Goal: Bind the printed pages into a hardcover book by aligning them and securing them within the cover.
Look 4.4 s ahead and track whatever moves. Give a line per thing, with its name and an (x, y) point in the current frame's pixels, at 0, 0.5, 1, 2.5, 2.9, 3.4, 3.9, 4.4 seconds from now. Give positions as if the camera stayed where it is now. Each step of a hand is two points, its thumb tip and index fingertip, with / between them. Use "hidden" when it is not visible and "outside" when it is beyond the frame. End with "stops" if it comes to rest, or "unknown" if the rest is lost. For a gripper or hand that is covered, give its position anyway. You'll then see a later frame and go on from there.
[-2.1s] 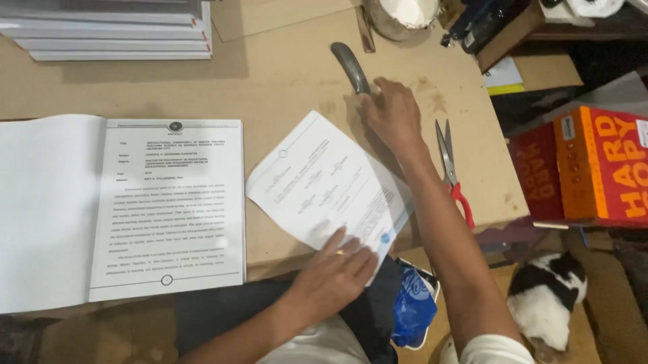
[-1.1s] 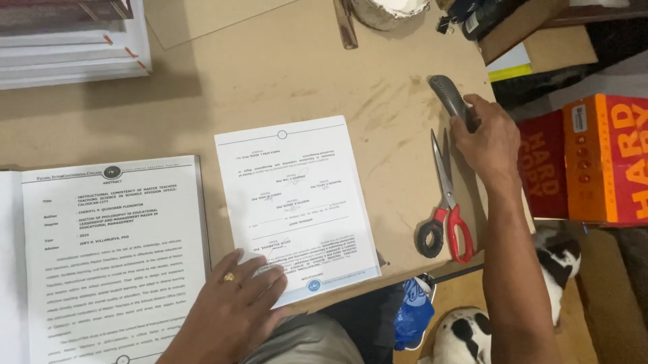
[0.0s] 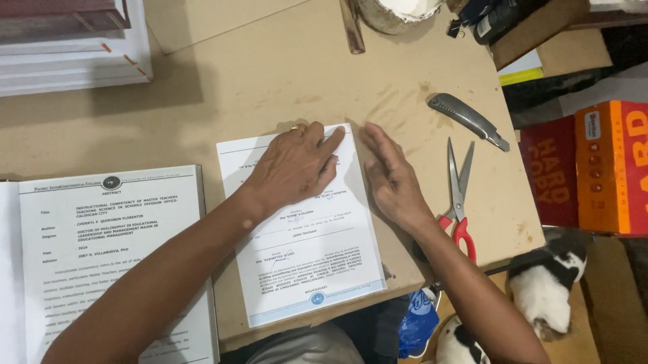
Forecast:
left hand: (334, 156)/(342, 132) (334, 156)/(338, 135) (336, 152)/(338, 129) (346, 233)/(365, 219) (344, 213)/(340, 173) (333, 166)/(342, 142) (332, 161)/(344, 137) (333, 154)/(328, 122)
right hand: (374, 164)/(369, 123) (372, 163)/(361, 128) (375, 181)/(369, 148) (350, 299)/(362, 252) (342, 260)/(353, 202) (331, 229)/(341, 177) (364, 181)/(380, 144) (357, 210)/(374, 177)

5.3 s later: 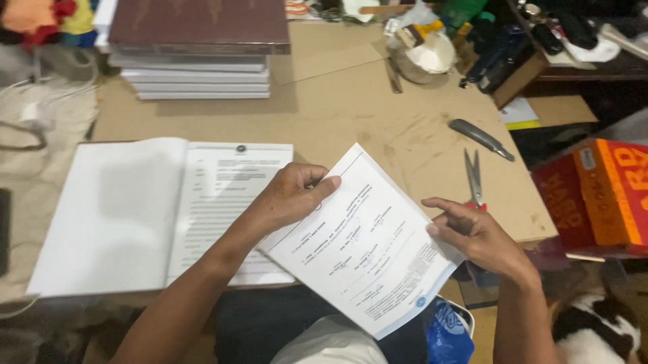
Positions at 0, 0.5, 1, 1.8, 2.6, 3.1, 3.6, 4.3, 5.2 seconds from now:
printed certificate sheet: (359, 241) (329, 211) (325, 237) (386, 204) (295, 164) (279, 206) (269, 206) (262, 203) (256, 201)
open hardcover book: (177, 214) (177, 214) (186, 214) (208, 220) stops
left hand: (328, 181)/(326, 203) (252, 189)/(228, 221) (233, 304)/(233, 258) (265, 273)/(276, 267) (323, 240)/(320, 239) (249, 231)/(250, 212) (183, 237)/(180, 207) (220, 233)/(209, 196) (215, 267)/(205, 202)
right hand: (432, 233)/(421, 201) (412, 218)/(404, 185) (363, 209)/(369, 188) (443, 171)/(435, 159) (409, 177)/(330, 157) (310, 191)/(326, 165) (294, 195)/(309, 164) (296, 196)/(302, 171) (290, 193)/(296, 170)

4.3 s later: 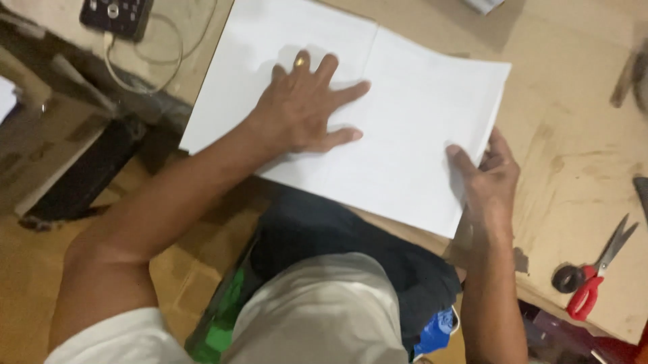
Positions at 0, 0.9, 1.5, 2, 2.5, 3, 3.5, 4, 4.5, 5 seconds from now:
left hand: (358, 133)/(365, 83) (336, 165)/(360, 88) (335, 168)/(361, 95) (334, 170)/(365, 94) (335, 168)/(356, 95) (351, 171)/(368, 105) (406, 205)/(430, 130) (411, 202)/(431, 122) (420, 202)/(436, 120) (423, 203)/(443, 118)
right hand: (452, 146)/(472, 121) (455, 141)/(474, 118) (453, 141)/(474, 118) (454, 142)/(475, 122) (479, 203)/(473, 196) (445, 213)/(447, 214) (460, 168)/(464, 157) (489, 80)/(479, 86) (446, 217)/(439, 220) (460, 175)/(455, 187)

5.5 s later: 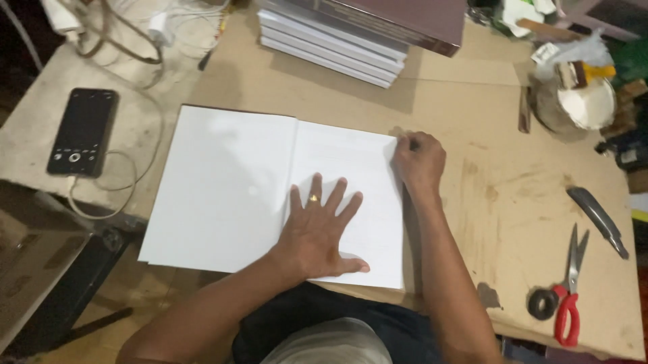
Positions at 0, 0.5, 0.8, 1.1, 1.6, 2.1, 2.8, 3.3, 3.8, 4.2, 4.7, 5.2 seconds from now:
printed certificate sheet: (346, 202) (348, 205) (348, 206) (345, 209) (346, 205) (347, 202) (512, 236) (479, 225) (469, 220) (468, 217) (471, 217) (414, 204)
left hand: (368, 267)/(357, 198) (367, 302)/(356, 228) (364, 292)/(353, 228) (362, 291)/(351, 228) (353, 293)/(343, 246) (348, 294)/(342, 257) (460, 204)/(466, 169) (462, 176)/(463, 160) (450, 163)/(450, 150) (447, 162)/(443, 145) (453, 167)/(449, 147) (365, 173)/(359, 155)
right hand: (405, 140)/(402, 140) (357, 131)/(364, 151) (321, 137)/(313, 128) (307, 155)/(300, 133) (421, 209)/(413, 193) (408, 230)/(399, 219) (616, 261)/(618, 230) (544, 235)/(541, 217) (547, 237)/(550, 222) (572, 257)/(581, 249) (571, 259)/(572, 252) (566, 257)/(568, 250)

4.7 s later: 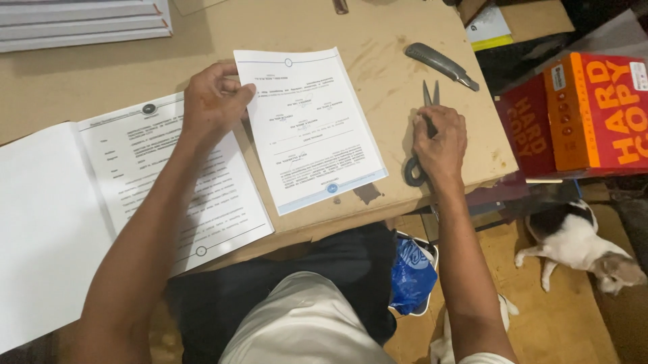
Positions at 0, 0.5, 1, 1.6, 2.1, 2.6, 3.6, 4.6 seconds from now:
printed certificate sheet: (310, 129) (244, 146) (297, 141) (299, 133) (298, 137) (298, 137) (295, 128) (284, 135)
gray utility knife: (443, 64) (443, 64) (438, 62) (414, 42) (405, 150) (415, 191) (442, 259) (376, 210)
long cardboard strip: (197, 5) (197, 5) (197, 5) (197, 5) outside (304, 5) (444, 123) (326, 125)
left hand: (251, 89)/(243, 70) (157, 143)/(147, 127) (234, 96)/(223, 71) (232, 86)/(222, 57) (246, 12)/(217, 8) (263, 40)/(262, 41) (296, 215)/(315, 176) (295, 123)/(297, 99)
right hand: (419, 119)/(419, 112) (416, 120)/(417, 113) (429, 84)/(430, 65) (407, 48)/(398, 22) (388, 152)/(371, 124) (386, 188)/(382, 177) (434, 225)/(434, 207) (360, 200)/(369, 178)

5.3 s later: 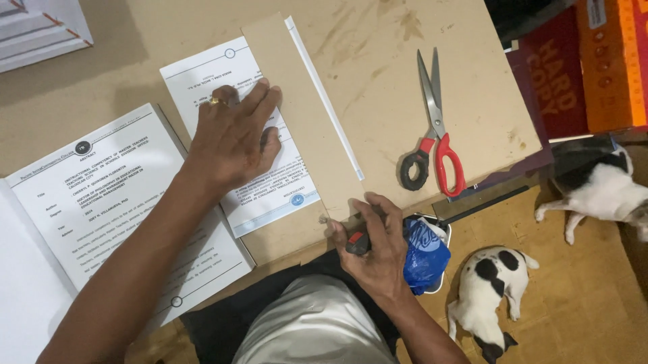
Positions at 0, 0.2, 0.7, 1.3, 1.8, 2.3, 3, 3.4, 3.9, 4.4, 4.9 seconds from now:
gray utility knife: (359, 243) (360, 243) (357, 236) (358, 241) (358, 242) (358, 245) (358, 245) (358, 246) (480, 123) (431, 123) (383, 132)
left hand: (271, 133)/(275, 94) (272, 134)/(275, 95) (266, 125)/(264, 81) (266, 125)/(265, 98) (266, 126)/(268, 98) (269, 129)/(268, 85) (272, 131)/(267, 85) (309, 146)/(268, 88) (312, 160)/(282, 73) (310, 160)/(281, 76) (306, 162)/(278, 71)
right hand: (336, 224)/(356, 202) (337, 223)/(357, 200) (337, 218)/(350, 200) (335, 227)/(351, 204) (335, 226)/(352, 203) (333, 224)/(351, 206) (337, 223)/(355, 204) (335, 228)/(352, 206) (557, 86)/(471, 98) (479, 126)/(444, 105) (377, 137)/(389, 132)

